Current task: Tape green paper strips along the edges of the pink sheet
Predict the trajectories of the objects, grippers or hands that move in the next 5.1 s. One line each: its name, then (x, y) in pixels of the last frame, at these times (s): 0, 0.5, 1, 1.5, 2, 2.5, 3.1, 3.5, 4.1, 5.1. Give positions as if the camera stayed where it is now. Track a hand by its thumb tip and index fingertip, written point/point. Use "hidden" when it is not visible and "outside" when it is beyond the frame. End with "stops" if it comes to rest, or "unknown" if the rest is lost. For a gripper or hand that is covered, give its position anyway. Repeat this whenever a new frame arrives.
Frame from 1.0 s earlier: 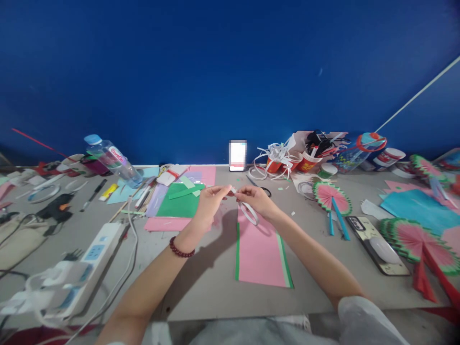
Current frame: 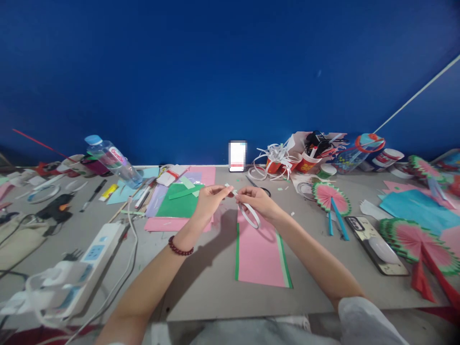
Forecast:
roll of white double-sided tape: (249, 214) (248, 214) (247, 211) (247, 213) (248, 213) (247, 211) (248, 209) (248, 204) (248, 202) (236, 198)
right hand: (236, 196)/(238, 200) (235, 195)/(238, 200) (236, 195)/(239, 200) (236, 196)/(238, 200) (236, 196)/(238, 201) (236, 199)/(238, 198) (238, 197)/(240, 199) (238, 197)/(242, 198) (239, 195)/(241, 195) (240, 197)/(239, 186)

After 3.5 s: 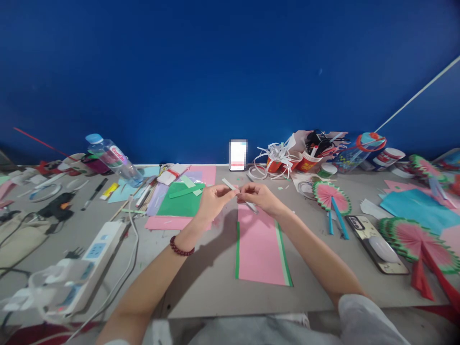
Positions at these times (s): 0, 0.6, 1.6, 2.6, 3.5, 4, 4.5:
roll of white double-sided tape: (249, 203) (249, 201) (236, 197) (245, 197) hidden hidden hidden
thin green paper strip: (231, 187) (231, 188) (231, 186) (233, 192) (236, 196) (239, 195) (239, 195)
left hand: (237, 190)/(236, 196) (235, 187)/(234, 193) (228, 186)/(225, 192) (235, 195)/(233, 195) (239, 199)/(237, 201) (238, 198)/(240, 201) (242, 196)/(242, 198)
right hand: (239, 196)/(242, 197) (240, 194)/(241, 194) (240, 196)/(239, 185) (243, 197)/(240, 199) (244, 197)/(240, 202) (247, 197)/(245, 200) (246, 195)/(245, 198)

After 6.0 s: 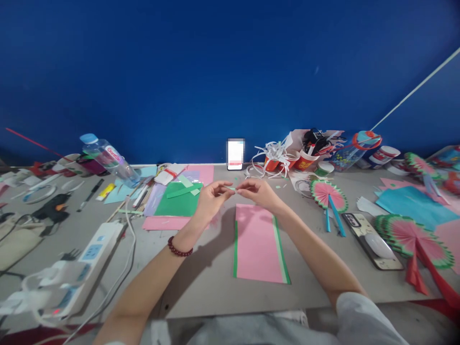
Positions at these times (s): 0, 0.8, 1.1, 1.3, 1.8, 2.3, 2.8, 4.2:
left hand: (235, 192)/(232, 185) (237, 193)/(235, 185) (236, 190)/(233, 188) (232, 188)/(231, 190) (229, 189)/(231, 192) (238, 195)/(237, 196) (237, 195)/(236, 195) (234, 197)/(236, 199)
right hand: (238, 191)/(237, 192) (238, 195)/(239, 195) (248, 183)/(251, 184) (251, 182)/(253, 183) (251, 187)/(246, 177) (241, 191)/(239, 191) (240, 192)/(239, 192) (242, 194)/(237, 196)

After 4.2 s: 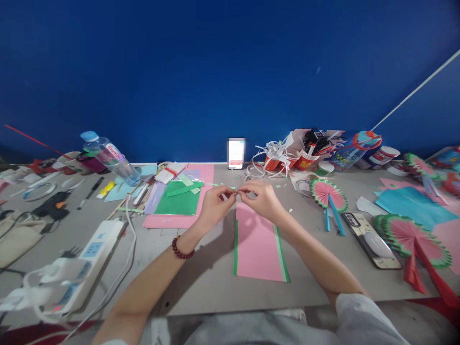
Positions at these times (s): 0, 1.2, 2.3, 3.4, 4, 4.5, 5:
pink paper sheet with green edges: (258, 240) (258, 240) (258, 240) (265, 241) (266, 221) (264, 214) (264, 214)
thin green paper strip: (233, 190) (231, 182) (237, 188) (270, 221) (266, 221) (244, 229) (248, 230)
left hand: (235, 195)/(237, 198) (226, 182)/(223, 187) (233, 189)/(232, 191) (249, 267)/(253, 244) (270, 275)/(261, 243) (258, 271)/(255, 242) (254, 267)/(249, 242)
right hand: (243, 192)/(237, 195) (291, 158)/(291, 161) (243, 190)/(243, 185) (266, 217)/(264, 214) (259, 215)/(261, 218) (238, 224)/(240, 227) (237, 227)/(240, 231)

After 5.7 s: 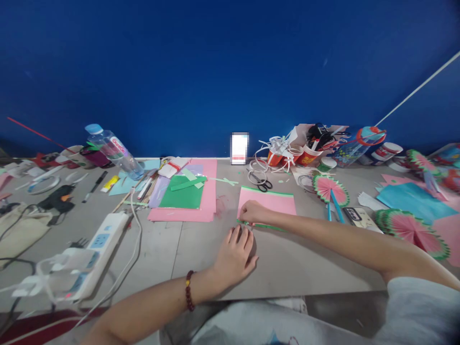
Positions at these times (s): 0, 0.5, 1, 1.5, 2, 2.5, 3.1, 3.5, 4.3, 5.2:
left hand: (256, 258)/(252, 234) (245, 243)/(240, 235) (241, 239)/(242, 229) (237, 242)/(241, 230) (239, 241)/(241, 228) (239, 241)/(241, 228) (239, 240)/(243, 227) (244, 238)/(244, 225) (241, 235)/(239, 228) (248, 242)/(252, 227)
right hand: (242, 222)/(244, 224) (243, 222)/(243, 225) (242, 222)/(244, 224) (249, 222)/(245, 218) (245, 209)/(255, 222) (257, 225)/(260, 229) (257, 225)/(260, 228) (257, 225)/(259, 228) (257, 226)/(259, 229) (261, 222)/(262, 224)

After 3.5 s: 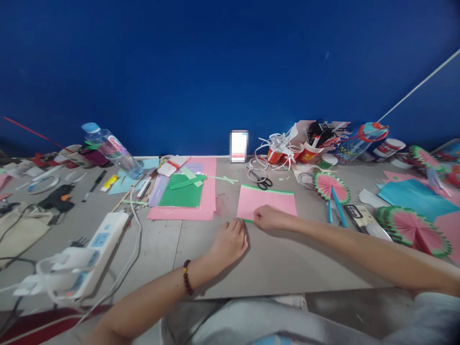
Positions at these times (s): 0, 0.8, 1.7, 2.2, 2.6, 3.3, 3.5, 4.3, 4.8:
pink paper sheet with green edges: (267, 206) (267, 206) (267, 206) (267, 206) (267, 206) (267, 206) (267, 206) (266, 205) (256, 209)
left hand: (244, 236)/(244, 223) (241, 233)/(239, 226) (248, 240)/(252, 225) (248, 238)/(252, 232) (246, 238)/(252, 225) (247, 240)/(252, 224) (247, 239)/(252, 225) (245, 225)/(247, 219) (242, 214)/(243, 217)
right hand: (257, 223)/(259, 226) (257, 224)/(259, 227) (261, 220)/(262, 222) (265, 240)/(253, 226) (277, 242)/(265, 226) (272, 245)/(259, 227) (275, 242)/(267, 226) (264, 223)/(260, 224) (264, 221)/(260, 225)

